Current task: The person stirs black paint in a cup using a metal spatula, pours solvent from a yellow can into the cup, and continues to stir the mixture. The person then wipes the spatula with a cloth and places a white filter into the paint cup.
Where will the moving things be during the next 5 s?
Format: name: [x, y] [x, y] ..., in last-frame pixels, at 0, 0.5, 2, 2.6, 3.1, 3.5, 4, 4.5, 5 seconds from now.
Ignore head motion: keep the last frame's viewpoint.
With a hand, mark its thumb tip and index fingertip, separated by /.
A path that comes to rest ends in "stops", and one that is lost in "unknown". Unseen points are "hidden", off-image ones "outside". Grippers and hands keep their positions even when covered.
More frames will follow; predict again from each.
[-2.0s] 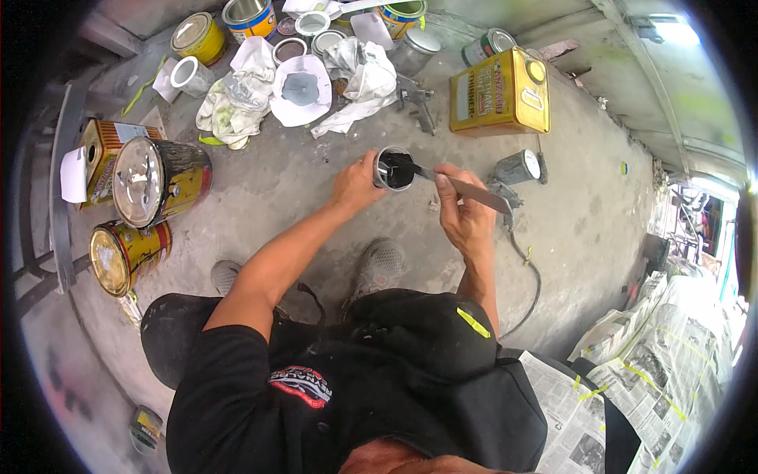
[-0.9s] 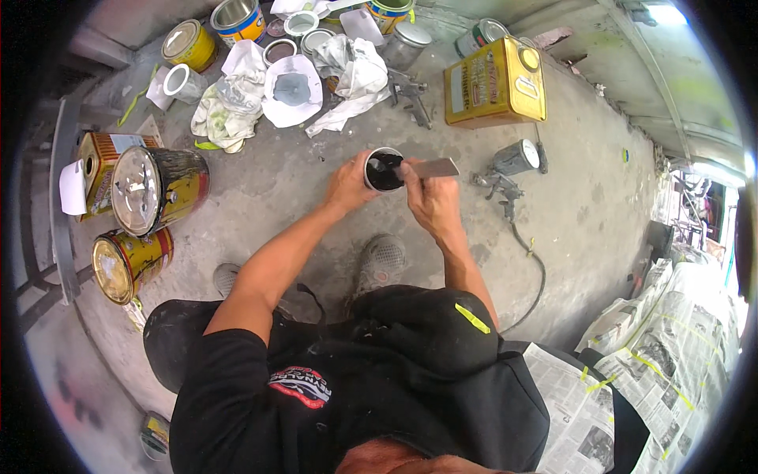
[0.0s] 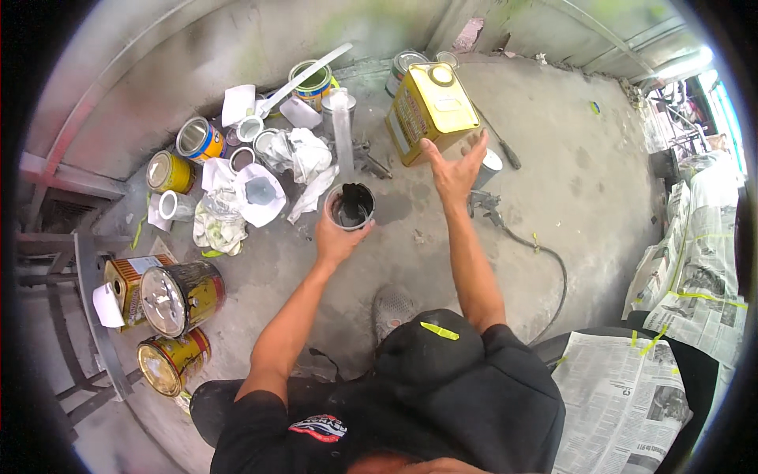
plastic cup of black paint: [351, 206] [325, 210] [347, 211] [346, 211] [336, 212] [338, 221] [350, 231] stops
flat metal spatula: [345, 148] [308, 153] [352, 152] [349, 150] [330, 156] [336, 167] [355, 181] [381, 221] [373, 215]
yellow rectangular solvent can with cap: [431, 111] [420, 117] [424, 196] [418, 199] [422, 152] [418, 107] [413, 110] stops
left hand: [373, 220]/[344, 191] [347, 218]/[308, 196] [354, 227]/[323, 198] [354, 226]/[324, 198] [349, 222]/[318, 198] [352, 228]/[324, 209] [355, 243]/[334, 214] [360, 240]/[336, 213] [361, 241]/[337, 213]
right hand: [422, 140]/[474, 127] [413, 133]/[462, 97] [429, 225]/[401, 171] [430, 229]/[419, 162] [418, 167]/[462, 115] [411, 119]/[460, 106] [343, 193]/[359, 177] [357, 229]/[362, 227] [352, 219]/[352, 212]

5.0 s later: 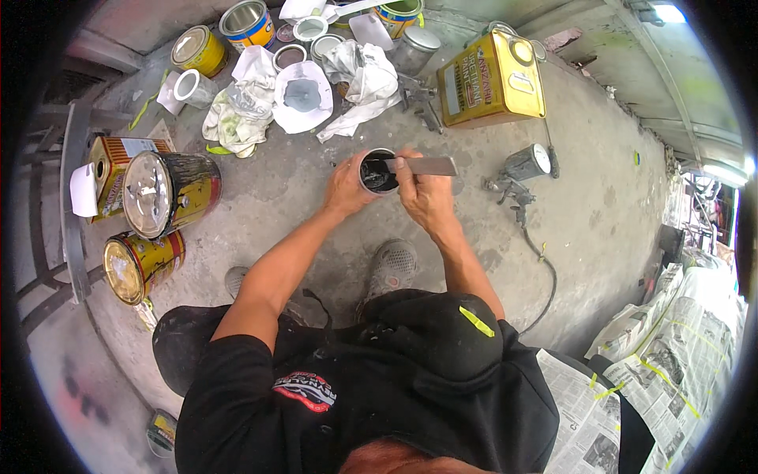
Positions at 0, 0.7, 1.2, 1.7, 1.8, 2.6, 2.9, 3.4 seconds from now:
plastic cup of black paint: [379, 172] [377, 173] [377, 175] [375, 175] [379, 173] [354, 166] stops
flat metal spatula: [418, 166] [411, 187] [418, 175] [419, 176] [425, 173] [383, 161] [383, 155] [374, 166]
left hand: [385, 186]/[370, 149] [382, 187]/[369, 154] [383, 189]/[369, 153] [379, 189]/[366, 154] [382, 185]/[369, 150] [372, 178]/[362, 152] [370, 177]/[360, 152] [366, 180]/[358, 151]
right hand: [395, 162]/[397, 154] [395, 178]/[393, 170] [398, 170]/[398, 163] [401, 171]/[400, 166] [403, 171]/[403, 164] [377, 166]/[384, 162] [379, 164]/[387, 160] [377, 173]/[382, 166]

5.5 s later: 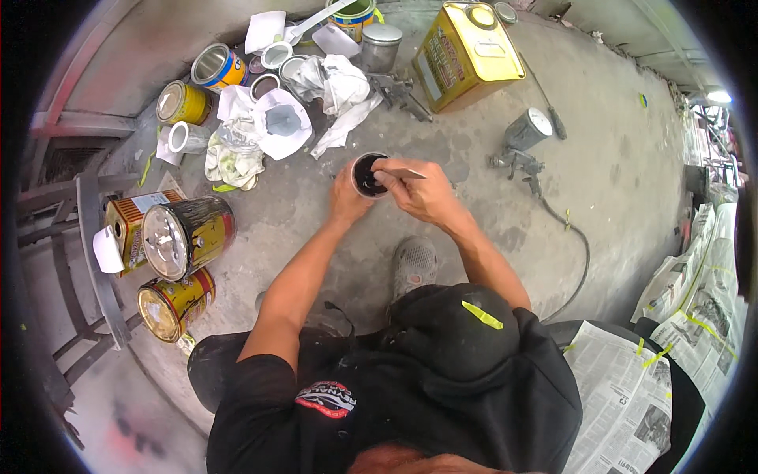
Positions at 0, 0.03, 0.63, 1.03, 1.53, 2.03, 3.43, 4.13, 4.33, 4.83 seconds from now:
flat metal spatula: [399, 174] [403, 171] [416, 170] [422, 166] [416, 163] [411, 163] [409, 172] stops
right hand: [382, 175]/[380, 167] [385, 173]/[382, 164] [394, 168]/[394, 162] [396, 161]/[396, 156] [394, 164]/[395, 159] [392, 164]/[392, 159] [389, 169]/[388, 165] [389, 172]/[389, 169] [390, 169]/[389, 166] [392, 175]/[389, 169]

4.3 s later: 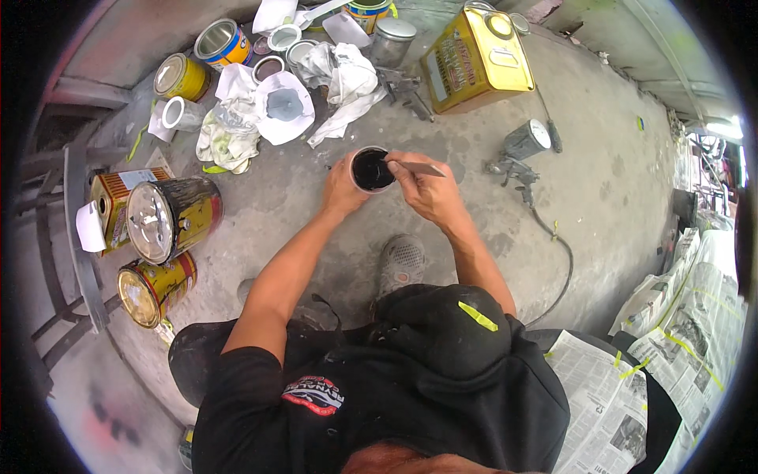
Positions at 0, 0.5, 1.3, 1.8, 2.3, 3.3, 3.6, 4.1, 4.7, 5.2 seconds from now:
flat metal spatula: [413, 167] [409, 171] [426, 173] [418, 188] [403, 168] [419, 164] [421, 160] [415, 167] stops

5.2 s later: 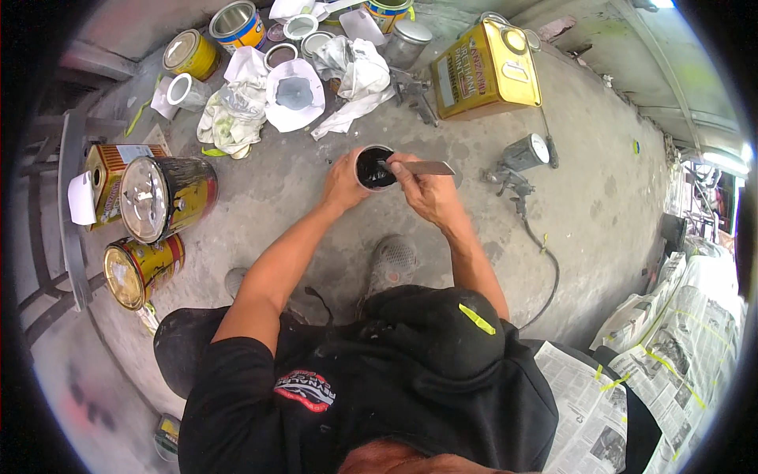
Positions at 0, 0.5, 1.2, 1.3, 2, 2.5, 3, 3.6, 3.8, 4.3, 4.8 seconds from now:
flat metal spatula: [417, 167] [424, 158] [417, 164] [420, 160] [420, 159] [411, 167] [411, 174] [412, 201] [406, 198] [403, 128] [406, 163]
right hand: [399, 162]/[398, 159] [400, 156]/[401, 153] [397, 159]/[396, 156] [400, 158]/[400, 155] [399, 156]/[398, 152] [393, 167]/[393, 162] [395, 170]/[393, 163] [405, 196]/[392, 173] [399, 195]/[391, 176] [391, 148]/[396, 134] [390, 161]/[391, 150]

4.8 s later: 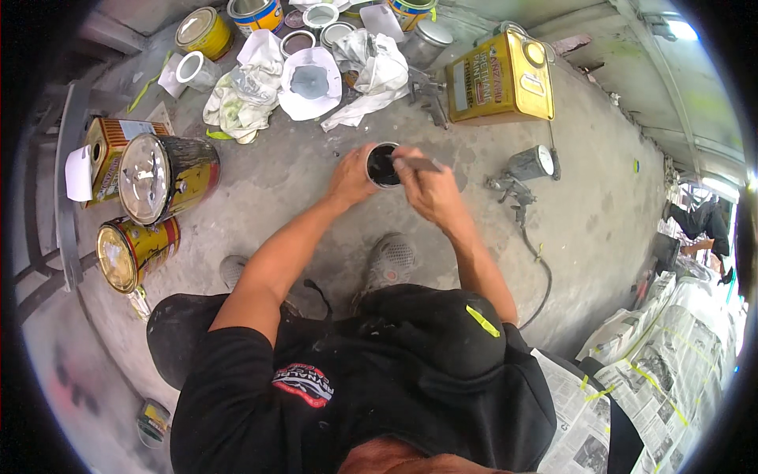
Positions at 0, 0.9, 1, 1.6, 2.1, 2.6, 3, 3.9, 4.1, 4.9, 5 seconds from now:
flat metal spatula: [417, 164] [428, 164] [436, 164] [465, 186] [454, 200] [472, 206] [458, 201] [273, 123] [255, 130] [271, 136] [277, 145]
crumpled paint-stained cloth: [240, 104] [240, 104] [240, 104] [240, 104] [231, 97] [244, 96] [241, 100] [249, 97] [233, 105] [251, 93] [250, 95]
left hand: [387, 176]/[378, 143] [387, 181]/[377, 142] [388, 182]/[377, 141] [347, 172]/[339, 134] [250, 111]/[233, 108] [251, 115]/[244, 114] [235, 122]/[222, 133] [244, 129]/[254, 118] [260, 123]/[271, 119] [248, 89]/[260, 88] [254, 85]/[264, 85]
right hand: [402, 160]/[403, 149] [412, 163]/[410, 157] [413, 162]/[410, 156] [465, 179]/[461, 171] [458, 210]/[468, 201] [502, 219]/[489, 218] [477, 245]/[474, 203] [273, 130]/[278, 137] [267, 128]/[269, 139] [263, 136]/[269, 146] [273, 142]/[281, 152]

